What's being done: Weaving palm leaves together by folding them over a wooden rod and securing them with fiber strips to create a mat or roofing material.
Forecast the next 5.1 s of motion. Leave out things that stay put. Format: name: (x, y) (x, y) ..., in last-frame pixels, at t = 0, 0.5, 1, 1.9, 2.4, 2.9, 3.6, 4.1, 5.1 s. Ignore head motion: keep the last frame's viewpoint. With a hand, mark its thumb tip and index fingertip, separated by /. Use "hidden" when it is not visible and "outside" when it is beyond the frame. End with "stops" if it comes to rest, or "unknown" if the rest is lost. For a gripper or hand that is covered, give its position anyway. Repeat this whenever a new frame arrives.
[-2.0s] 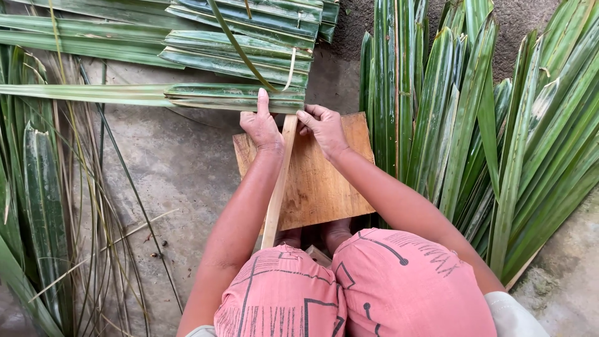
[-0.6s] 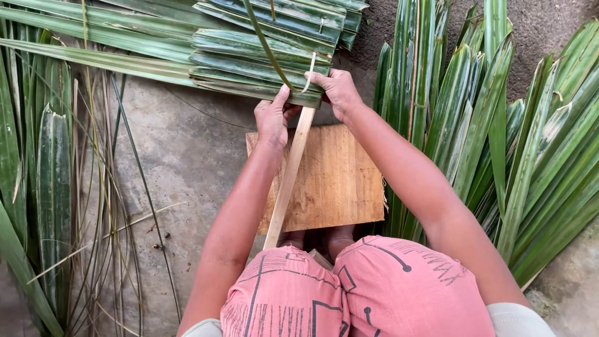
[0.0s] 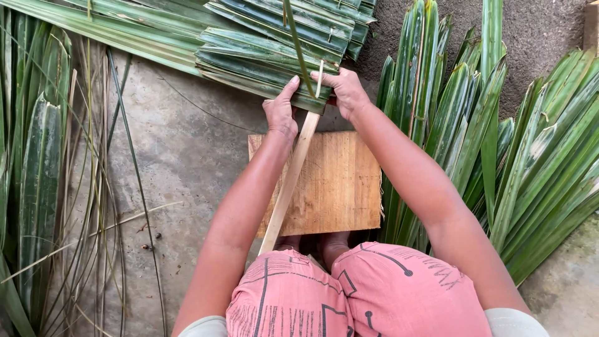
long folded green palm leaf: (213, 71) (212, 70) (211, 69) (209, 66) (206, 64) stops
thin green fiber stitching strip: (298, 47) (298, 47) (298, 47) (298, 47) (298, 47) (298, 47) (297, 11) (367, 68) (315, 159)
right hand: (312, 72)/(318, 69) (317, 70)/(318, 69) (310, 84)/(316, 74) (319, 64)/(321, 67) (318, 61)/(319, 66) (317, 61)/(318, 67) (285, 22)/(283, 9) outside (314, 68)/(313, 67)

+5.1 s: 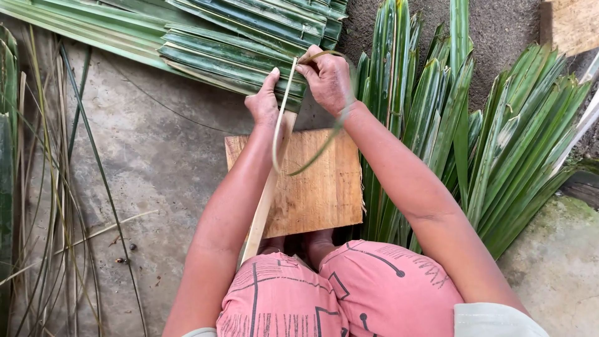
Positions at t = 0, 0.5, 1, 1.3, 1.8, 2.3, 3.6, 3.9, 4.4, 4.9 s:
stitched palm leaf panel on wooden rod: (234, 49) (239, 48) (241, 48) (244, 45) (245, 43) (248, 43) (258, 40) (257, 42) (258, 43) (264, 41)
long folded green palm leaf: (183, 67) (186, 64) (186, 67) (188, 64) (186, 68) (189, 69) (193, 64) (193, 66) (195, 67) (199, 62)
thin green fiber stitching strip: (309, 164) (294, 166) (256, 148) (267, 155) (281, 148) (284, 147) (207, 112) (220, 124) (234, 128) (236, 129)
left hand: (273, 72)/(272, 76) (274, 73)/(272, 78) (276, 75)/(270, 85) (278, 73)/(278, 79) (277, 80)/(282, 98) (283, 80)/(284, 84) (289, 75)/(270, 89) (292, 74)/(269, 89) (296, 76)/(280, 85) (307, 74)/(292, 82)
right hand: (300, 68)/(299, 67) (300, 73)/(300, 69) (299, 69)/(303, 70) (306, 82)/(309, 76) (296, 80)/(308, 81) (299, 82)/(310, 82) (314, 93)/(312, 103) (308, 88)/(317, 91) (306, 87)/(313, 93) (309, 84)/(312, 95)

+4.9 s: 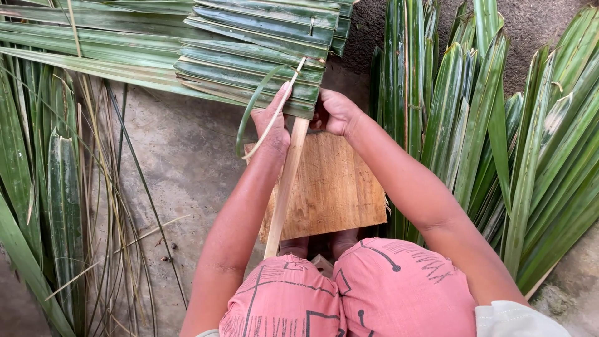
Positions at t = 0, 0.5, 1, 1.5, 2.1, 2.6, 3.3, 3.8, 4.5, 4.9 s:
stitched palm leaf panel on wooden rod: (251, 56) (253, 58) (252, 57) (252, 58) (252, 59) (240, 62) (237, 60) (230, 67) stops
long folded green palm leaf: (193, 87) (195, 89) (196, 88) (196, 89) (194, 90) (188, 96) (197, 99) (194, 103) (195, 98) (197, 99)
thin green fiber stitching strip: (240, 142) (243, 144) (247, 143) (248, 143) (242, 144) (276, 135) (276, 130) (272, 181) (285, 100) (272, 129)
left hand: (297, 82)/(286, 91) (298, 86)/(286, 97) (299, 88)/(271, 99) (302, 84)/(274, 96) (299, 85)/(275, 94) (283, 89)/(274, 93) (283, 95)/(278, 105) (277, 97)/(277, 106) (272, 86)/(268, 98) (272, 86)/(268, 96)
right hand: (305, 89)/(309, 100) (304, 88)/(309, 97) (309, 82)/(313, 92) (308, 86)/(313, 92) (303, 91)/(310, 95) (316, 91)/(315, 90) (268, 163)/(266, 160) (487, 21)/(499, 33) (239, 89)/(240, 82) (246, 94)/(247, 90)

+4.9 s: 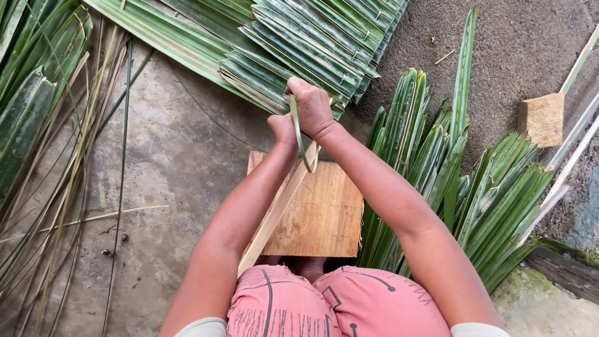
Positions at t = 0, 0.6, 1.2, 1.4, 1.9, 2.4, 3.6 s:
stitched palm leaf panel on wooden rod: (276, 67) (283, 71) (287, 66) (299, 62) (299, 62) (299, 62) (304, 66)
long folded green palm leaf: (229, 82) (227, 82) (229, 76) (240, 69) (240, 69) (240, 69) (242, 78)
thin green fiber stitching strip: (299, 136) (305, 100) (305, 100) (305, 100) (305, 100) (305, 100) (291, 74)
left hand: (304, 99)/(294, 107) (298, 106)/(297, 116) (303, 107)/(298, 124) (303, 110)/(294, 125) (319, 108)/(328, 92) (312, 105)/(331, 85) (308, 108)/(302, 119)
right hand: (284, 97)/(288, 94) (366, 66)/(363, 58) (356, 91)/(350, 80) (346, 99)/(347, 90) (338, 92)/(345, 90) (325, 124)/(326, 113) (315, 136)/(315, 155)

